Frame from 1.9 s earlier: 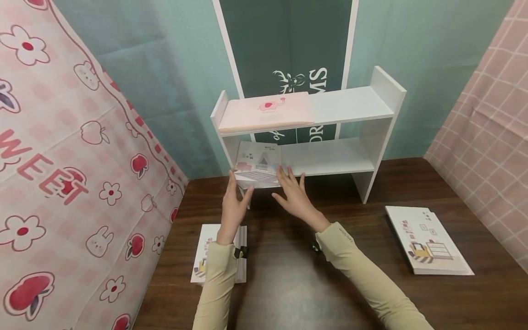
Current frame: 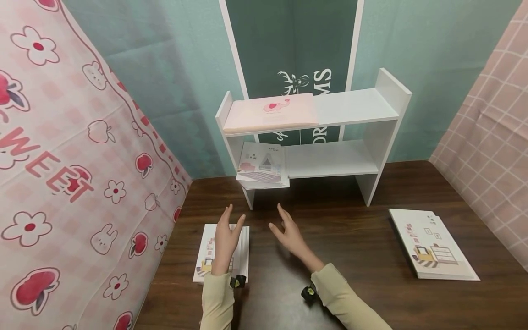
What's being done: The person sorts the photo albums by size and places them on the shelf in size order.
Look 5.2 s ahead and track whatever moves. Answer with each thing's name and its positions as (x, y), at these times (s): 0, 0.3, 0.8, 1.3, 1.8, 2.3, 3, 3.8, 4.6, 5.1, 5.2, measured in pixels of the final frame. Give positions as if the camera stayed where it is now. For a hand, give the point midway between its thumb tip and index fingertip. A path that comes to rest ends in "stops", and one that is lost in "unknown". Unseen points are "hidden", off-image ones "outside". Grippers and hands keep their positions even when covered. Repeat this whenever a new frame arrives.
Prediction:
right hand: (278, 215) (276, 221) (271, 233) (268, 240) (265, 243) (265, 244) (260, 250) (252, 258) (254, 255) stops

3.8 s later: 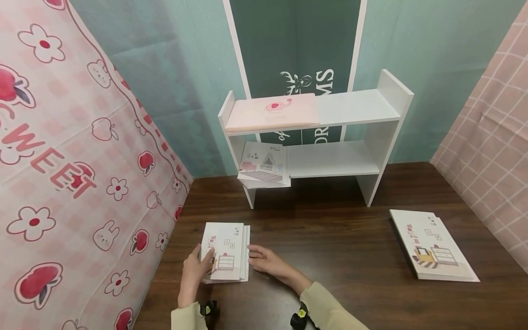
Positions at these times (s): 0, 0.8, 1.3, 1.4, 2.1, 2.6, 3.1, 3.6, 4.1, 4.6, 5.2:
stack of white illustrated photo albums: (224, 251) (224, 251) (224, 251) (224, 251) (233, 248) (234, 247) (238, 244) (238, 242) (241, 238) (242, 237) (246, 235)
left hand: (207, 250) (211, 252) (214, 252) (214, 254) (221, 256) (223, 257) (226, 260) (226, 259) (228, 256) (230, 257) (233, 255)
right hand: (253, 256) (255, 254) (258, 252) (258, 252) (260, 253) (258, 255) (259, 255) (261, 255) (263, 251) (266, 251) (270, 249)

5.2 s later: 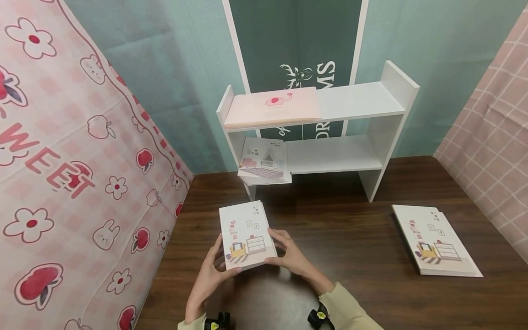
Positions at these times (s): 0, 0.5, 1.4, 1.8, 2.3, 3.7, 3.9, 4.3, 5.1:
stack of white illustrated photo albums: (247, 235) (247, 234) (249, 231) (251, 229) (253, 227) (265, 221) (267, 219) (272, 216) (281, 210)
left hand: (234, 253) (234, 253) (234, 251) (235, 250) (239, 249) (250, 242) (252, 241) (257, 238) (265, 232)
right hand: (271, 247) (272, 247) (273, 244) (277, 243) (279, 241) (292, 237) (295, 236) (300, 234) (310, 230)

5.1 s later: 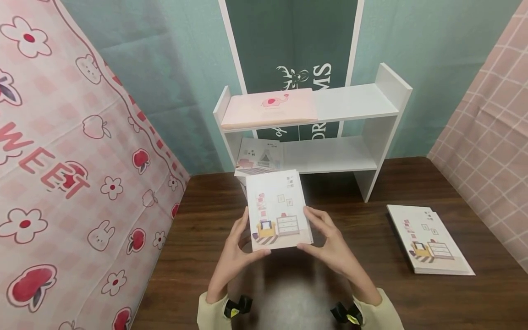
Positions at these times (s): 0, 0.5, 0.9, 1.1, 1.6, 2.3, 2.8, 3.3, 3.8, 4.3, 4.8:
stack of white illustrated photo albums: (278, 210) (286, 206) (291, 202) (293, 200) (296, 195) (300, 190) (303, 186) (303, 183) (304, 179) (304, 175) (305, 172)
left hand: (262, 231) (270, 226) (274, 222) (276, 220) (280, 212) (282, 203) (281, 196) (283, 195) (284, 191) (284, 187) (283, 184)
right hand: (306, 230) (314, 226) (318, 223) (320, 221) (324, 216) (331, 206) (333, 200) (336, 195) (336, 192) (339, 190) (338, 186)

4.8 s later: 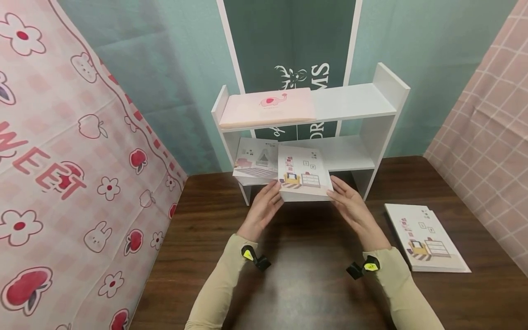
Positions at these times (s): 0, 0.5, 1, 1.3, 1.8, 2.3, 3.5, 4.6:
stack of white illustrated photo albums: (304, 171) (303, 170) (303, 170) (303, 170) (302, 170) (301, 169) (300, 162) (299, 158)
left hand: (282, 183) (283, 181) (277, 184) (277, 187) (299, 200) (305, 206) (304, 198) unknown
right hand: (337, 185) (337, 182) (340, 181) (338, 185) (326, 200) (320, 206) (318, 199) (317, 194)

